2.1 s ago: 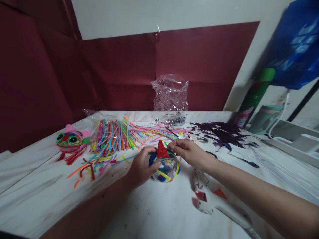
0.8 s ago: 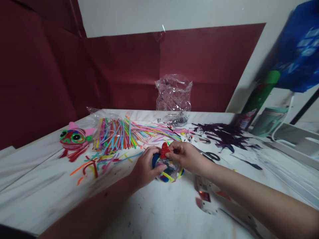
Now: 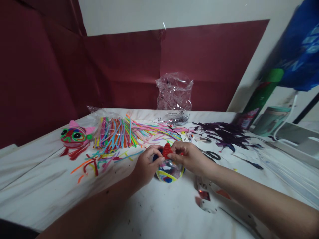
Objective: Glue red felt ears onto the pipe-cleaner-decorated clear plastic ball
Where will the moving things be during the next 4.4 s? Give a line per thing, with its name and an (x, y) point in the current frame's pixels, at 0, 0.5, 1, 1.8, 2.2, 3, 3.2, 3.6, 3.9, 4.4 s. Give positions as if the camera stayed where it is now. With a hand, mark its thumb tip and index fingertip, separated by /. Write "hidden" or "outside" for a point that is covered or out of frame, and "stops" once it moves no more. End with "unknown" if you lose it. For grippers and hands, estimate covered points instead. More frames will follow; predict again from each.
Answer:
clear plastic ball decorated with pipe cleaners: (169, 169) (169, 167) (169, 167) (166, 163) (165, 161) (171, 168) stops
red triangular ear: (167, 151) (168, 150) (169, 150) (160, 149) (155, 147) (166, 157) (167, 158) (170, 158) stops
left hand: (163, 158)/(161, 160) (168, 172)/(164, 153) (169, 173)/(164, 153) (162, 165)/(161, 149) (165, 173)/(159, 145) (169, 169)/(164, 151) (171, 170)/(165, 153) (173, 171)/(168, 157) stops
right hand: (168, 155)/(174, 160) (168, 155)/(170, 158) (166, 155)/(172, 160) (181, 153)/(178, 146) (181, 176)/(174, 157) (181, 168)/(176, 157) (180, 166)/(175, 162) (180, 164)/(176, 165) (181, 163)/(176, 166) (181, 164)/(177, 163)

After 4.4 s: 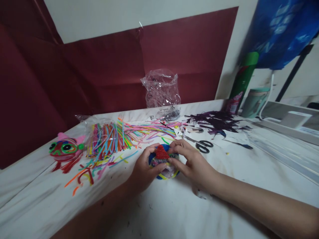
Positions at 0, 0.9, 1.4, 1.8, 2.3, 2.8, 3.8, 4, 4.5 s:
clear plastic ball decorated with pipe cleaners: (164, 163) (165, 163) (165, 162) (160, 158) (161, 159) (154, 154) stops
red triangular ear: (161, 153) (163, 153) (162, 150) (149, 145) (148, 146) (138, 146) stops
red triangular ear: (178, 145) (178, 145) (178, 145) (178, 145) (178, 145) (178, 145) (178, 145) (175, 147) (176, 139)
left hand: (165, 165)/(160, 152) (160, 158)/(160, 158) (161, 158)/(158, 147) (161, 165)/(154, 144) (157, 168)/(154, 143) (154, 160)/(148, 144) (154, 159)/(147, 147) (154, 161)/(148, 146) (156, 163)/(150, 146)
right hand: (172, 158)/(168, 158) (173, 156)/(171, 160) (177, 152)/(171, 149) (177, 155)/(172, 146) (174, 167)/(170, 149) (207, 160)/(206, 163) (197, 150)/(192, 151) (178, 148)/(176, 149) (180, 137)/(175, 135)

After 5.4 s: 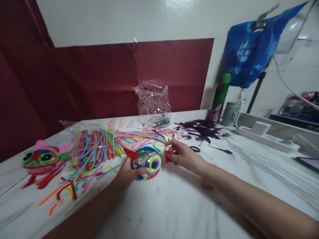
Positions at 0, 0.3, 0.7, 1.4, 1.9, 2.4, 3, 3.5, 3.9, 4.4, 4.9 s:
clear plastic ball decorated with pipe cleaners: (147, 163) (151, 166) (150, 167) (150, 167) (154, 170) stops
red triangular ear: (131, 155) (134, 156) (134, 156) (134, 156) (139, 158) (139, 160) (140, 159) (137, 157) (138, 158) (138, 157) (143, 160)
red triangular ear: (168, 156) (168, 153) (167, 156) (168, 150) (165, 153) (163, 157) (164, 157) (168, 153) (170, 149) (165, 156) (166, 158)
left hand: (147, 168)/(141, 154) (151, 173)/(146, 155) (150, 172)/(145, 156) (150, 172)/(145, 157) (156, 178)/(149, 153) (156, 181)/(147, 152) (156, 181)/(148, 153) (153, 178)/(147, 155) (155, 179)/(147, 155) (152, 180)/(147, 154) (160, 184)/(146, 153)
right hand: (169, 158)/(166, 148) (167, 157)/(169, 155) (164, 165)/(161, 155) (166, 151)/(168, 154) (164, 153)/(165, 159) (162, 158)/(163, 163) (162, 159)/(163, 164) (166, 154)/(170, 162) (167, 151)/(168, 158) (164, 158)/(167, 164) (165, 159)/(166, 164)

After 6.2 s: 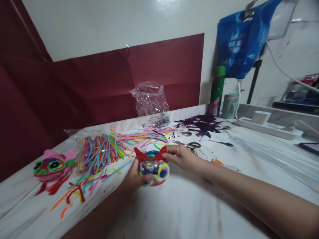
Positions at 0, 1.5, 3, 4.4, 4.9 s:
clear plastic ball decorated with pipe cleaners: (154, 169) (154, 170) (152, 169) (148, 162) (149, 163)
red triangular ear: (141, 156) (140, 158) (137, 160) (136, 162) (136, 163)
red triangular ear: (160, 155) (160, 155) (168, 153) stops
white hot glue gun: (213, 163) (213, 163) hidden (184, 164) (186, 163)
left hand: (155, 176)/(148, 156) (154, 177)/(146, 152) (154, 178)/(146, 153) (156, 173)/(142, 151) (156, 174)/(142, 150)

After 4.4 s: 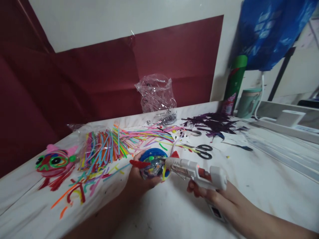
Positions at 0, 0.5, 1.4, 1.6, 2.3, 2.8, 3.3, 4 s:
right hand: (201, 186)/(194, 192) (203, 184)/(202, 200) (200, 187)/(205, 200) (201, 186)/(203, 200) (200, 185)/(203, 200) stops

